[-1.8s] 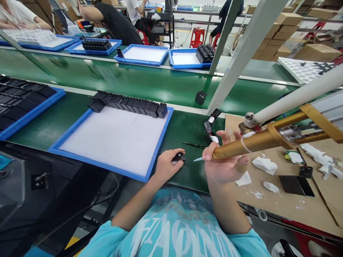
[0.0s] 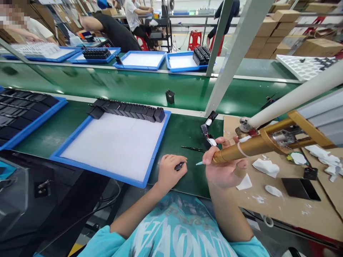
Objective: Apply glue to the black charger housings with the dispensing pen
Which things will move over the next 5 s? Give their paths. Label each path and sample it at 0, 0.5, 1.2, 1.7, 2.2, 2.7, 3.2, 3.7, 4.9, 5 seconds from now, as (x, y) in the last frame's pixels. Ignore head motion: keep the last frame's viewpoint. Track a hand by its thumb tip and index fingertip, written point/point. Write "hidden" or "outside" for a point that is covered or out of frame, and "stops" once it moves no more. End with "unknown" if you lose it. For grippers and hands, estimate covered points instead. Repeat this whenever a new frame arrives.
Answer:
gold glue dispensing pen: (260, 143) (257, 143) (256, 148) (258, 150) (260, 144) (254, 145) (253, 144) (250, 145) (259, 141) (258, 142)
black charger housing: (179, 166) (165, 158) (127, 129) stops
black charger housing: (170, 96) (170, 96) (151, 92) (161, 88) (182, 167) (182, 170) (182, 172) (181, 170) (182, 164) (181, 163)
left hand: (183, 162)/(187, 164) (168, 158)/(163, 138) (154, 97)/(146, 82) (164, 96)/(162, 85) (181, 176)/(191, 156) (185, 174)/(183, 159) (187, 175)/(185, 167) (186, 173)/(184, 164) (179, 157)/(185, 151) (185, 160)/(189, 154)
right hand: (245, 160)/(234, 142) (245, 158)/(233, 140) (247, 165)/(235, 144) (244, 163)/(232, 143) (241, 162)/(233, 141) (234, 162)/(224, 145) (224, 160)/(219, 144) (225, 161)/(220, 139) (242, 158)/(231, 142) (243, 159)/(233, 143)

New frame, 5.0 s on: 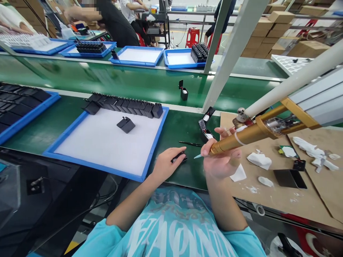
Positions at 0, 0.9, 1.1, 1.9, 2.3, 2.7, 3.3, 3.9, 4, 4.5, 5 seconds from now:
gold glue dispensing pen: (254, 133) (253, 134) (250, 134) (244, 145) (250, 141) (255, 137) (245, 132) (245, 131) (244, 131) (239, 133) (242, 132)
black charger housing: (179, 157) (162, 139) (141, 127) (155, 91) (131, 128) stops
black charger housing: (184, 94) (184, 94) (184, 94) (179, 87) (177, 84) (176, 160) (173, 161) (172, 162) (172, 161) (178, 161) (174, 161)
left hand: (183, 155)/(187, 148) (165, 140)/(162, 134) (144, 129)/(143, 123) (163, 88)/(150, 74) (173, 101)/(174, 80) (174, 164)/(185, 153) (181, 165)/(177, 156) (180, 165)/(177, 158) (180, 165)/(177, 157) (188, 163)/(186, 153) (183, 166)/(178, 152)
right hand: (239, 149)/(230, 135) (241, 149)/(234, 131) (240, 149)/(232, 131) (241, 159)/(225, 141) (242, 155)/(230, 138) (238, 152)/(232, 132) (220, 149)/(213, 126) (221, 148)/(211, 127) (221, 148)/(211, 127) (216, 151)/(202, 138) (229, 146)/(216, 128)

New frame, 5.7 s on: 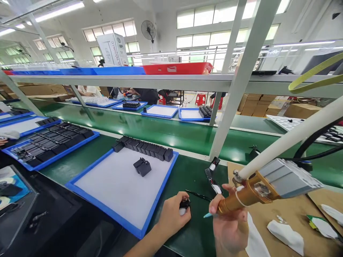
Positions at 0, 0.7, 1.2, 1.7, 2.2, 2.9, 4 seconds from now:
gold glue dispensing pen: (248, 195) (248, 197) (245, 197) (248, 198) (250, 197) (256, 193) (246, 195)
black charger housing: (184, 206) (186, 214) (185, 216) (183, 216) (185, 219) (186, 215) (149, 173)
black charger housing: (255, 152) (255, 152) (255, 152) (255, 152) (255, 152) (255, 152) (195, 140)
left hand: (186, 209)/(189, 200) (189, 214)/(195, 208) (187, 217)/(195, 212) (187, 216)/(194, 216) (193, 222)/(194, 215) (188, 223)/(193, 204) (198, 148)/(190, 134)

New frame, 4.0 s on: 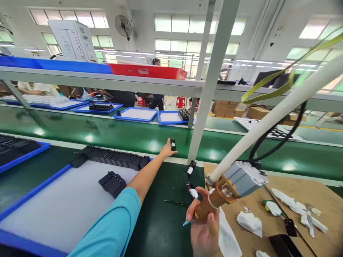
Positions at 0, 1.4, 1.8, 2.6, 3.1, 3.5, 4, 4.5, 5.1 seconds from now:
gold glue dispensing pen: (217, 197) (217, 194) (211, 195) (208, 194) (203, 193) (206, 192) (219, 191) (220, 193) (221, 194)
black charger housing: (173, 145) (145, 243) (147, 236) (143, 236) (151, 233) (151, 233) (153, 221) (159, 221) (160, 226)
left hand: (177, 152)/(169, 138) (160, 251)/(163, 215) (163, 237)/(161, 222) (161, 241)/(158, 224) (170, 237)/(166, 218) (168, 238)/(165, 219) (170, 225)/(168, 204) (164, 225)/(171, 213) (169, 225)/(174, 218)
right hand: (212, 211)/(204, 196) (202, 213)/(199, 194) (196, 213)/(191, 187) (195, 213)/(187, 189) (187, 214)/(179, 193) (195, 213)/(186, 188) (212, 209)/(202, 190) stops

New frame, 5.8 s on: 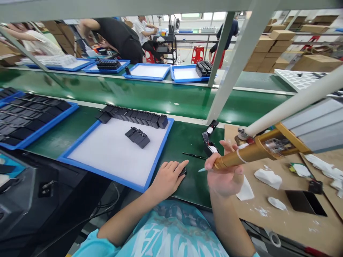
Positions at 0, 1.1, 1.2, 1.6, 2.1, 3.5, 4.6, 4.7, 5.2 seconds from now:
gold glue dispensing pen: (255, 151) (256, 150) (255, 150) (252, 151) (252, 153) (245, 148) (247, 147) (249, 148) (245, 154)
black charger housing: (132, 133) (136, 132) (135, 131) (117, 120) (105, 115) (107, 118) stops
black charger housing: (138, 137) (141, 135) (140, 135) (123, 122) (112, 119) stops
black charger housing: (144, 141) (145, 138) (144, 138) (127, 125) (118, 120) stops
black charger housing: (183, 171) (150, 142) (149, 141) (131, 128) (123, 121) stops
black charger housing: (212, 128) (212, 128) (212, 128) (212, 128) (212, 128) (211, 128) (178, 174) (178, 172) (178, 177)
left hand: (184, 173)/(188, 161) (151, 146)/(143, 125) (150, 146)/(143, 125) (133, 129)/(121, 112) (127, 126)/(111, 109) (213, 138)/(213, 128) (185, 175)/(185, 164) (185, 171)/(186, 163) (183, 181)/(182, 167)
right hand: (241, 165)/(234, 147) (239, 166)/(232, 148) (240, 166)/(232, 148) (239, 165)/(230, 147) (244, 165)/(235, 147) (236, 162)/(230, 150) (236, 161)/(229, 146) (235, 162)/(228, 146) (229, 165)/(221, 145)

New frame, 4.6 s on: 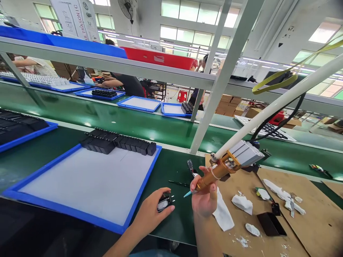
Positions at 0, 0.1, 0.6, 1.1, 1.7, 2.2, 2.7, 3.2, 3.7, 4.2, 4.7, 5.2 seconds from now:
gold glue dispensing pen: (220, 171) (221, 171) (218, 175) (214, 171) (215, 171) (210, 171) (213, 170) (221, 170) (222, 172) stops
black charger housing: (165, 203) (164, 201) (163, 208) (162, 204) (163, 203) (167, 202) (167, 201) (166, 197) (173, 198) (169, 198) (158, 191) (127, 164)
left hand: (171, 206)/(171, 193) (172, 201)/(172, 192) (168, 214)/(168, 197) (168, 211)/(166, 201) (168, 211)/(165, 201) (174, 209)/(171, 198) (172, 208)/(170, 193) (169, 198)/(173, 189) (171, 205)/(178, 192) (171, 208)/(176, 198) (153, 181)/(160, 174) (131, 159)/(126, 143)
right hand: (213, 183)/(208, 170) (213, 183)/(207, 171) (209, 186)/(202, 170) (200, 185)/(195, 166) (204, 186)/(194, 168) (197, 186)/(190, 166) (203, 188)/(194, 166) (211, 184)/(205, 167) (214, 184)/(207, 170) (215, 184)/(208, 172) (217, 185)/(213, 170) (219, 189)/(214, 174)

